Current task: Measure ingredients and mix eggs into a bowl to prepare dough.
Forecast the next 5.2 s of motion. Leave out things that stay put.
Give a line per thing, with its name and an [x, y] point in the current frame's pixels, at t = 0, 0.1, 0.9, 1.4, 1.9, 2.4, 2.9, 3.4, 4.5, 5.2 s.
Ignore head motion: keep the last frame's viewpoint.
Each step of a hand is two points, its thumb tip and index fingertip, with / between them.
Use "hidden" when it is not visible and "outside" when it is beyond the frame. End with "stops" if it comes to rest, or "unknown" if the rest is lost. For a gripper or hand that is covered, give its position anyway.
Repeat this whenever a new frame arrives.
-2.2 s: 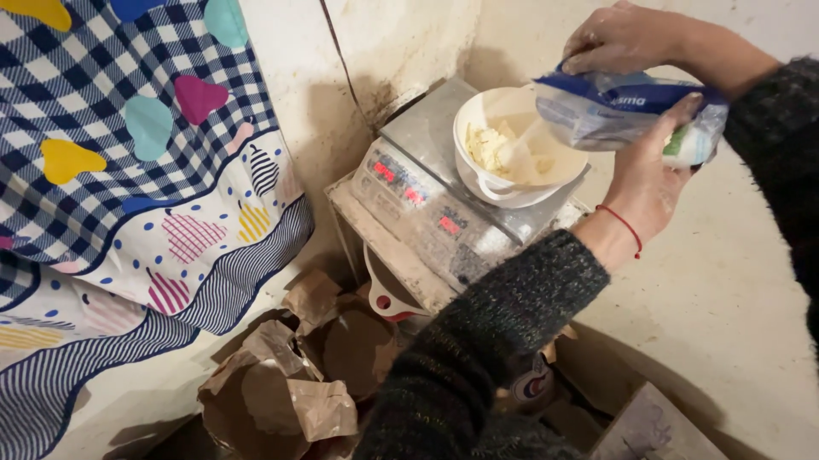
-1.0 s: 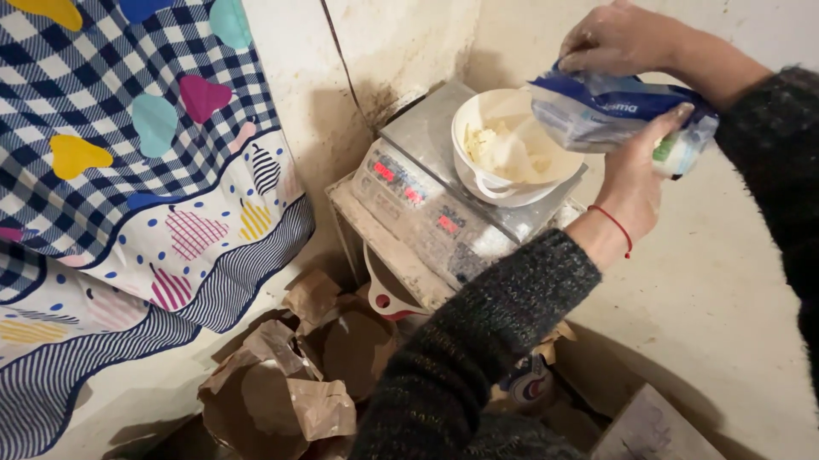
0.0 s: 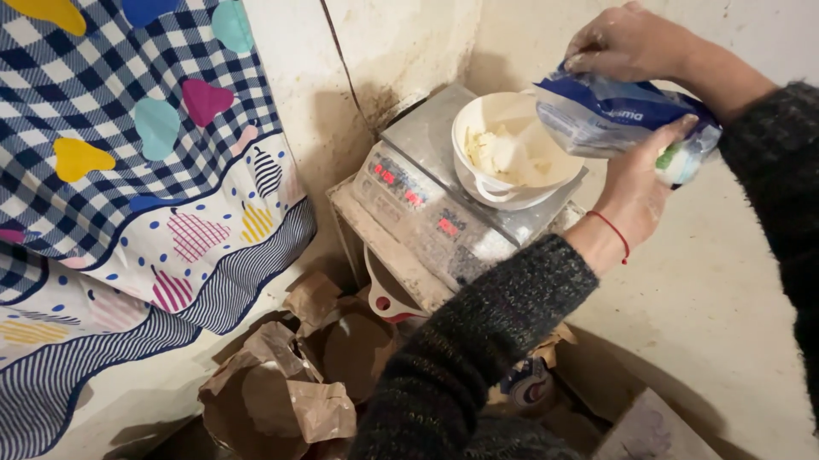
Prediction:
blue and clear plastic bag: [623, 119] [624, 116] [627, 118] [657, 85] [404, 226] outside outside outside hidden hidden
left hand: [675, 124]/[691, 119] [676, 126]/[690, 121] [663, 173]/[658, 169] [644, 157]/[596, 98] [448, 292]/[347, 214] outside outside outside outside outside
right hand: [577, 60]/[572, 50] [578, 56]/[576, 47] [662, 31]/[649, 38] [763, 9]/[749, 23] [423, 143]/[423, 143] outside outside outside outside outside

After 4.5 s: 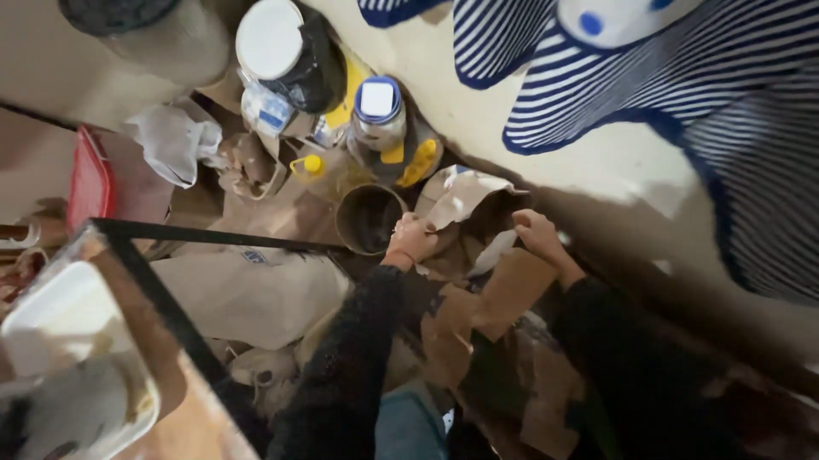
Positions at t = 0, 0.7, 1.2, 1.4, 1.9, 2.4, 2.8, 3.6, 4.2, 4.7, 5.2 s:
white plastic scoop: hidden hidden hidden hidden hidden [494, 232] [519, 246] [679, 336] hidden hidden hidden
brown and white paper sack: [471, 217] [478, 228] [484, 230] [484, 232] [482, 228] [471, 235] [472, 221] [480, 208] [488, 205] stops
left hand: [433, 237]/[433, 229] [459, 263]/[465, 250] [466, 236]/[458, 212] [456, 205]/[461, 202] [458, 197]/[464, 191] [451, 216]/[443, 183] [465, 219]/[455, 191] [559, 256]/[564, 223] unknown
right hand: [518, 225]/[516, 215] [471, 229]/[469, 223] [485, 232]/[488, 234] [498, 235]/[499, 235] [476, 231]/[484, 235] [526, 257]/[523, 248] [560, 284]/[555, 273] [782, 450]/[764, 421] unknown

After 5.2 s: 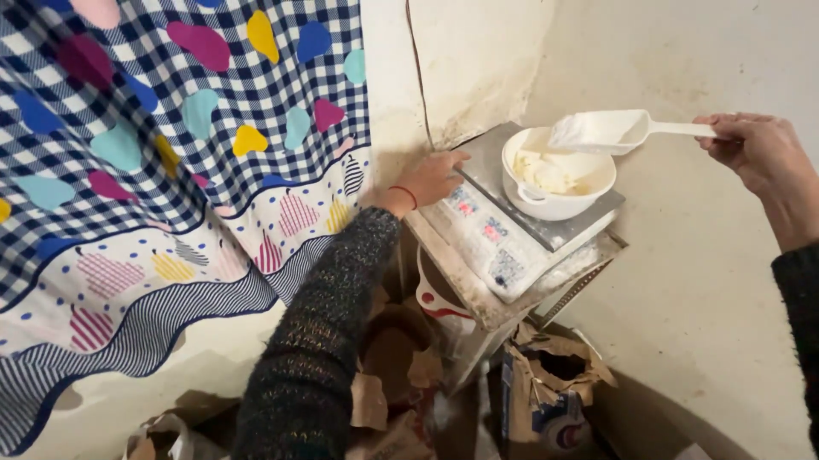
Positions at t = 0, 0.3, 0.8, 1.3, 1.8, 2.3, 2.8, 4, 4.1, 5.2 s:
white plastic scoop: [617, 130] [615, 130] [628, 143] [629, 141] [619, 130] [614, 126] [613, 123] stops
left hand: [460, 176]/[467, 154] [471, 218]/[480, 208] [479, 285]/[495, 280] [483, 287]/[500, 281] [482, 236]/[489, 228] [456, 220]/[460, 210] [443, 207]/[450, 195] [438, 202]/[444, 189] stops
right hand: [722, 122]/[705, 125] [719, 125]/[702, 130] [735, 146]/[717, 148] [743, 138]/[722, 141] [719, 90]/[705, 94] [716, 92]/[699, 96] stops

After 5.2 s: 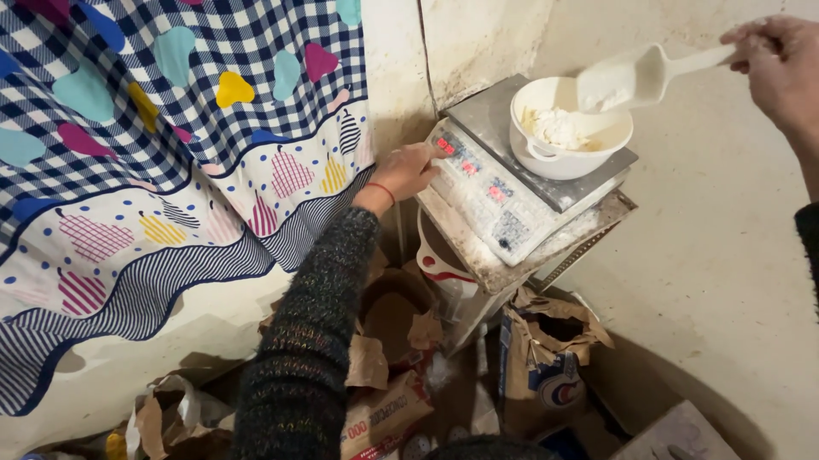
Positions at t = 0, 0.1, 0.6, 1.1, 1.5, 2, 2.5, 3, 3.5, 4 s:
white two-handled bowl: [571, 128] [571, 128] [571, 128] [571, 128] [571, 128] [577, 129] [574, 129] [463, 153] [210, 436] outside
white plastic scoop: [637, 77] [628, 79] [633, 58] [645, 50] [646, 57] [652, 81] [659, 90] [544, 71] [207, 264] outside
left hand: [438, 169]/[444, 155] [440, 170]/[446, 156] [440, 171]/[444, 158] [435, 172]/[438, 161] [474, 160]/[470, 158] [540, 139]/[535, 153] [535, 136]/[535, 149] [406, 173]/[417, 185] outside outside
right hand: [758, 44]/[737, 49] [742, 37]/[724, 44] [717, 49]/[697, 52] [741, 57]/[716, 57] [741, 74]/[714, 68] [764, 95]/[747, 93] [759, 118]/[747, 116] [653, 75]/[647, 80] [298, 198]/[286, 204] outside

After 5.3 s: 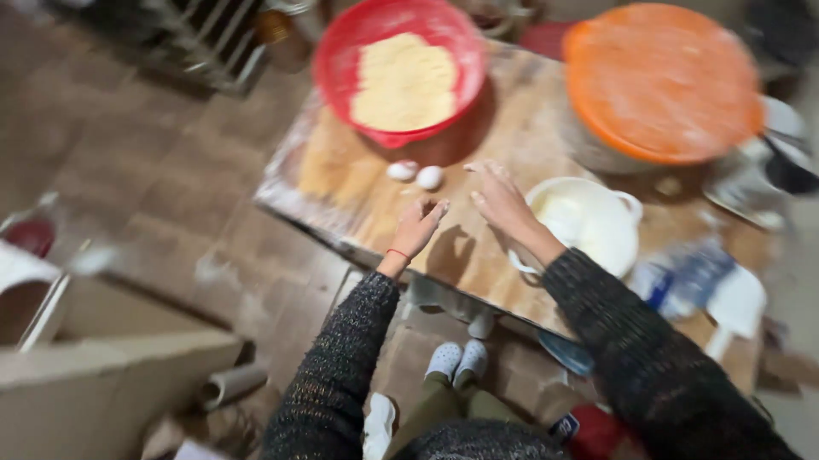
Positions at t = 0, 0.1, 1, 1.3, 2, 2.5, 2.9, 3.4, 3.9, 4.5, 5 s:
white egg: [430, 178] [428, 178] [441, 219] [446, 229] [576, 213] [598, 221] [594, 221] [596, 221] [604, 222] [600, 209] [751, 307]
left hand: [445, 204]/[441, 210] [411, 207]/[409, 210] [418, 203]/[416, 203] [448, 187]/[447, 185] [566, 230]/[577, 197] [596, 230]/[580, 211] [591, 230]/[582, 214] [586, 228]/[583, 209] [577, 232]/[593, 213] [568, 211]/[589, 199] [717, 305]/[749, 279]
right hand: [477, 195]/[469, 167] [437, 193]/[429, 163] [435, 227]/[438, 204] [448, 237]/[457, 214] [580, 200]/[580, 198] [601, 231]/[603, 211] [593, 231]/[595, 212] [598, 234]/[599, 213] [613, 241]/[609, 215] [634, 244]/[635, 221] [700, 311]/[746, 311]

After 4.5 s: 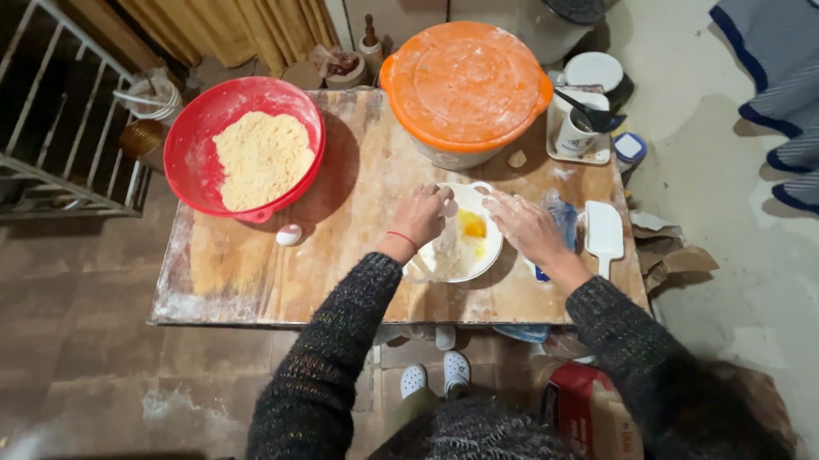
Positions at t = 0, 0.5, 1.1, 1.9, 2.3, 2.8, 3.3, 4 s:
white egg: [450, 207] [582, 242] outside outside hidden hidden hidden hidden
white egg: [289, 234] [289, 234] [289, 234] [289, 234] [289, 234] [289, 234] [293, 236] [334, 248]
left hand: [439, 215]/[449, 199] [567, 248]/[580, 218] outside outside outside [440, 232]/[447, 215] [203, 273]/[201, 259] [290, 238]/[290, 224]
right hand: [495, 223]/[486, 204] [563, 257]/[593, 243] outside outside outside [479, 237]/[474, 223] [301, 254]/[277, 231] [336, 260]/[331, 231]

